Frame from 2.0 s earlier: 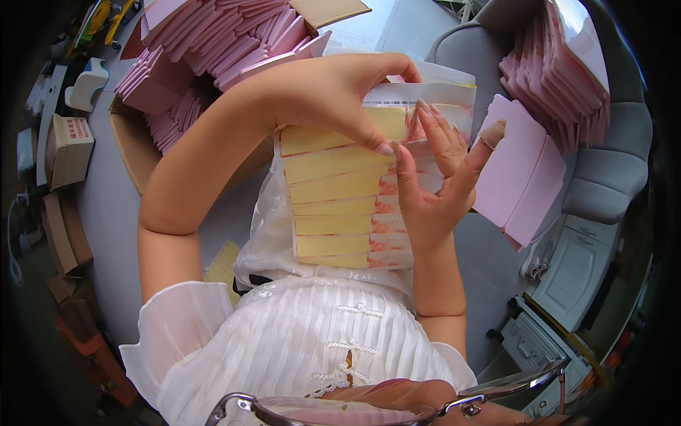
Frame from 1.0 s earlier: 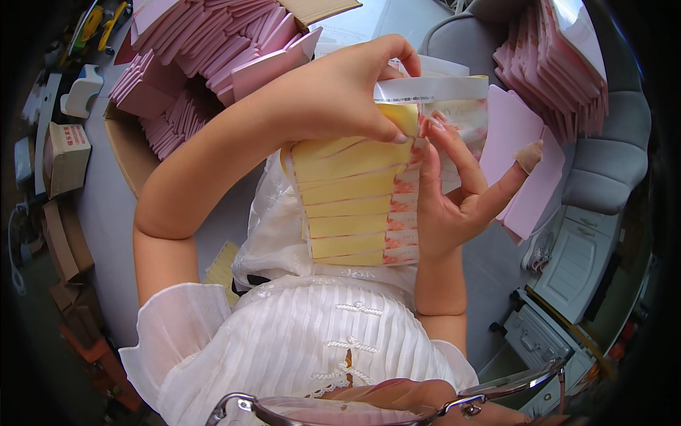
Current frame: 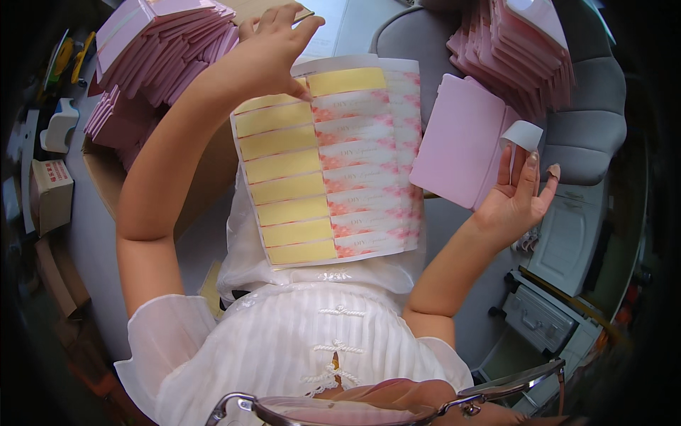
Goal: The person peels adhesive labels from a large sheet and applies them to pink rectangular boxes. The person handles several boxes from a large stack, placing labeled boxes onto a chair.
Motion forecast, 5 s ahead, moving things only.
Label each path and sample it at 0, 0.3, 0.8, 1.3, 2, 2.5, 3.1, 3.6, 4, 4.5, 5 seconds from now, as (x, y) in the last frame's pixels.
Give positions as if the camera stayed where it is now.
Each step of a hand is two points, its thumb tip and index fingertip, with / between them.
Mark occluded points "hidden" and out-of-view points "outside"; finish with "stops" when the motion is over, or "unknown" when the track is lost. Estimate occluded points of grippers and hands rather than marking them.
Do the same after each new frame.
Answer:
flat pink box: (470, 144) (470, 144) (470, 144) (470, 144) (470, 144) (470, 144) (470, 144) (480, 146) stops
floral adhesive label: (521, 134) (459, 119) (466, 168) (466, 146) (461, 143) (459, 141) (458, 141) (467, 146) (468, 148) (465, 148) (462, 148)
left hand: (321, 92)/(332, 50) (425, 121)/(441, 126) (418, 138)/(434, 139) (400, 184)/(407, 154) (411, 186)/(413, 157) (409, 184)/(421, 141) (415, 210)/(403, 170) (429, 196)/(432, 143) (428, 196)/(433, 143) (463, 211)/(471, 153) (257, 126)/(224, 100)
right hand: (529, 157)/(550, 162) (441, 161)/(520, 156) (475, 178)/(532, 158) (472, 148)/(529, 135) (464, 146)/(521, 132) (464, 147)/(520, 130) (464, 146)/(521, 129) (460, 141)/(523, 129) (475, 145)/(541, 138) (485, 156)/(529, 147) (439, 161)/(486, 129)

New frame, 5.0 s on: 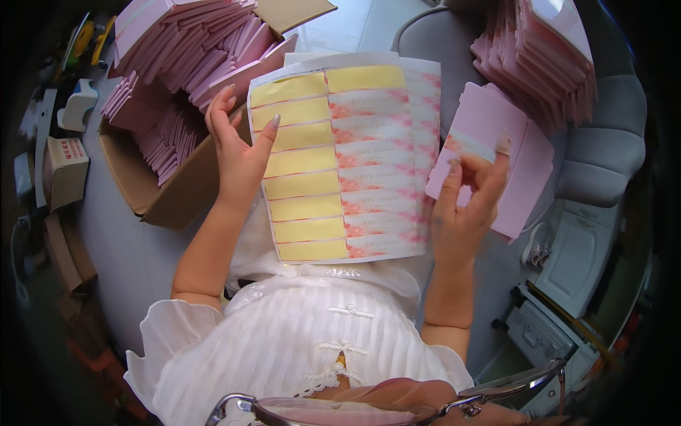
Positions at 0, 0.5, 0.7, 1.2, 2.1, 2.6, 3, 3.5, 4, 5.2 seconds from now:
large yellow-backed label sheet: (336, 165) (327, 166) (327, 167) (338, 170) (343, 183) (327, 172) (321, 151) stops
flat pink box: (496, 160) (496, 160) (496, 160) (496, 160) (496, 160) (496, 160) (496, 160) (496, 160) (509, 169) (496, 167)
floral adhesive label: (368, 102) (374, 121) (376, 121) (397, 121) (410, 140) (465, 137) (537, 180) (484, 177) (531, 213) (515, 187)
left hand: (274, 117)/(242, 90) (249, 157)/(261, 128) (233, 161)/(271, 135) (244, 160)/(292, 138) (250, 196)/(281, 152) (249, 145)/(279, 130) (252, 124)/(232, 98) (423, 205)/(465, 165) (487, 237)/(497, 184) (475, 228)/(487, 176)
right hand: (456, 167)/(507, 138) (401, 106)/(413, 78) (411, 107)/(419, 80) (341, 169)/(444, 107) (380, 197)/(464, 145) (508, 168)/(521, 142) (541, 204)/(573, 212) (475, 215)/(566, 218) (540, 213)/(574, 208) (521, 189)/(559, 189)

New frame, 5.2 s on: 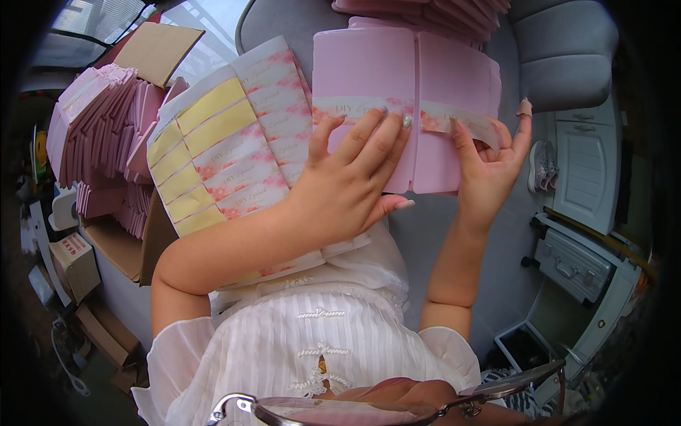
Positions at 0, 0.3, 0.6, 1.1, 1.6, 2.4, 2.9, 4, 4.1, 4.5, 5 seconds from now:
large yellow-backed label sheet: (213, 181) (213, 181) (213, 181) (213, 181) (213, 181) (213, 181) (213, 181) (213, 200) (206, 202) (200, 196) (214, 198)
flat pink box: (410, 112) (411, 112) (408, 114) (408, 116) (408, 116) (584, 87) outside hidden hidden hidden hidden
floral adhesive label: (460, 122) (461, 122) (460, 125) (452, 124) (447, 117) (575, 63) hidden hidden hidden hidden hidden
left hand: (403, 200)/(394, 131) (413, 181)/(419, 125) (415, 194)/(418, 129) (412, 183)/(414, 122) (407, 197)/(423, 123) (292, 366)/(310, 303) unknown
right hand: (457, 125)/(519, 104) (455, 124)/(519, 105) (451, 125)/(520, 109) (448, 111)/(546, 124) (479, 119)/(523, 118) (591, 187)/(620, 169) unknown

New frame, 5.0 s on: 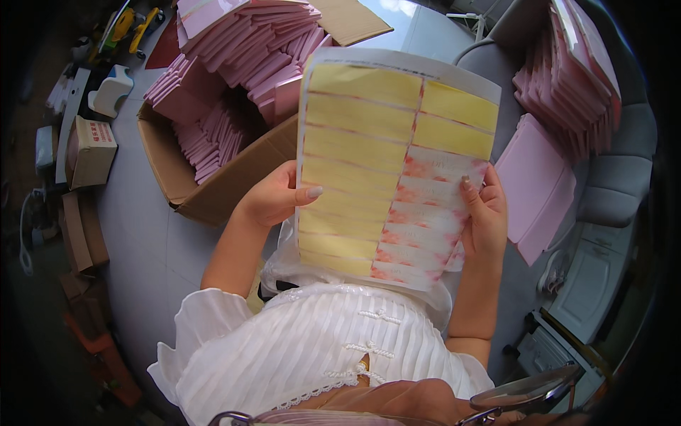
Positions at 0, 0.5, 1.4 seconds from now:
large yellow-backed label sheet: (398, 175) (389, 186) (398, 197)
left hand: (314, 182)/(336, 160) (311, 181)/(352, 170) (319, 224)/(352, 191)
right hand: (463, 177)/(465, 150) (399, 195)/(463, 148) (413, 238)/(496, 183)

